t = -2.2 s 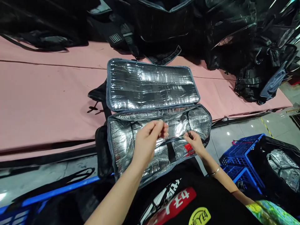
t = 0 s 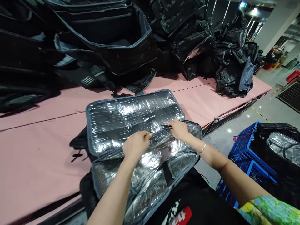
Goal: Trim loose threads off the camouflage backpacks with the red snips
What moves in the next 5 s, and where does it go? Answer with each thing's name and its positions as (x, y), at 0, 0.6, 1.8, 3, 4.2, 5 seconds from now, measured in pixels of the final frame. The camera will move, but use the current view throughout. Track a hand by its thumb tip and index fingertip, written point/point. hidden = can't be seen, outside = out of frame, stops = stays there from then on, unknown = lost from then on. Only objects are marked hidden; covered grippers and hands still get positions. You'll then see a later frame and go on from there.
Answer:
red thread snips: (169, 128) (172, 130) (161, 128) (160, 135) (168, 131) (169, 140)
camouflage backpack with foil-lined compartment: (143, 147) (145, 146) (144, 149) (145, 156) (145, 156) (151, 159)
left hand: (151, 133)/(151, 139) (139, 139)/(140, 140) (144, 137)/(146, 141) (147, 143)/(147, 146) (147, 142)/(148, 144) (151, 146)/(152, 147)
right hand: (173, 128)/(170, 127) (176, 131)/(169, 128) (161, 134)/(161, 129) (159, 137)/(157, 135) (165, 135)/(168, 136) (167, 143)/(163, 137)

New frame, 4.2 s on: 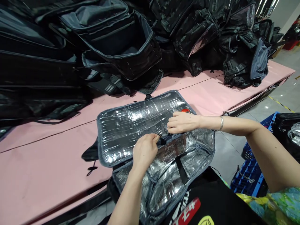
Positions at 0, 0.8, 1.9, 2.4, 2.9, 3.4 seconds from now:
red thread snips: (173, 126) (175, 134) (189, 140) (169, 150) (160, 137) (161, 141)
camouflage backpack with foil-lined compartment: (155, 149) (160, 151) (165, 159) (164, 155) (161, 154) (161, 154)
left hand: (156, 137)/(157, 138) (159, 140)/(161, 141) (106, 184)/(107, 185) (124, 171)/(126, 176) (131, 159)/(129, 159) (130, 156)/(128, 159)
right hand: (170, 129)/(174, 130) (173, 137)/(169, 132) (178, 148)/(179, 151) (169, 144)/(160, 149) (161, 142)/(159, 144) (161, 143)/(156, 145)

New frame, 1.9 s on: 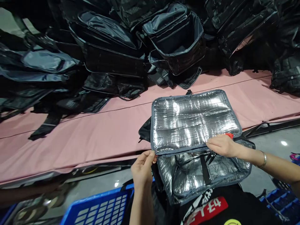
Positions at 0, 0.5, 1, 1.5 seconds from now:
red thread snips: (222, 140) (200, 143) (194, 129) (194, 132)
camouflage backpack with foil-lined compartment: (197, 150) (196, 146) (194, 144) (193, 144)
left hand: (155, 152)/(154, 153) (167, 148)/(166, 152) (172, 140)/(170, 140) (172, 137)/(169, 139)
right hand: (210, 144)/(210, 147) (202, 138)/(193, 139) (194, 133)/(193, 135) (194, 134)/(190, 134)

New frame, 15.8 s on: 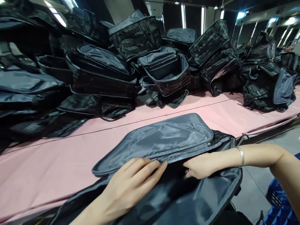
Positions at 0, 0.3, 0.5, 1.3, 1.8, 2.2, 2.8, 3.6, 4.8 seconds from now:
red thread snips: (187, 171) (198, 171) (198, 159) (186, 148) (178, 151) (180, 148) (181, 149) (182, 150) (200, 124)
camouflage backpack with foil-lined compartment: (162, 178) (160, 175) (159, 173) (157, 172) (155, 172) (154, 171) (155, 169) (157, 166) (159, 168)
left hand: (152, 175)/(167, 165) (151, 176)/(166, 165) (150, 172)/(164, 163) (148, 158)/(162, 149) (148, 159)/(161, 150) (146, 157)/(160, 151) (162, 145)/(162, 147) (159, 149)/(159, 150) (161, 132)/(156, 139)
right hand: (187, 179)/(187, 172) (198, 180)/(190, 171) (197, 165)/(192, 157) (181, 154)/(180, 144) (176, 156)/(177, 149) (179, 154)/(178, 146) (179, 154)/(179, 146) (178, 155)/(179, 149) (183, 127)/(179, 125)

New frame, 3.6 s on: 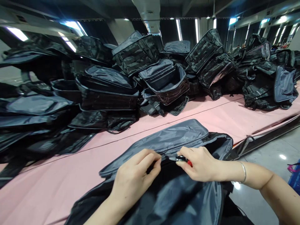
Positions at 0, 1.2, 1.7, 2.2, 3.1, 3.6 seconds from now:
red thread snips: (182, 159) (198, 132) (190, 131) (172, 137) (172, 136) (178, 126)
camouflage backpack with foil-lined compartment: (158, 178) (161, 179) (162, 180) (163, 182) (164, 180) (160, 181)
left hand: (160, 160)/(160, 161) (162, 142)/(158, 150) (161, 145)/(160, 151) (159, 147)/(159, 153) (159, 146)/(161, 150) (154, 148)/(158, 146)
right hand: (179, 164)/(180, 158) (181, 137)/(178, 135) (174, 139)/(172, 139) (172, 139)/(168, 139) (172, 134)/(170, 135) (168, 138)/(171, 135)

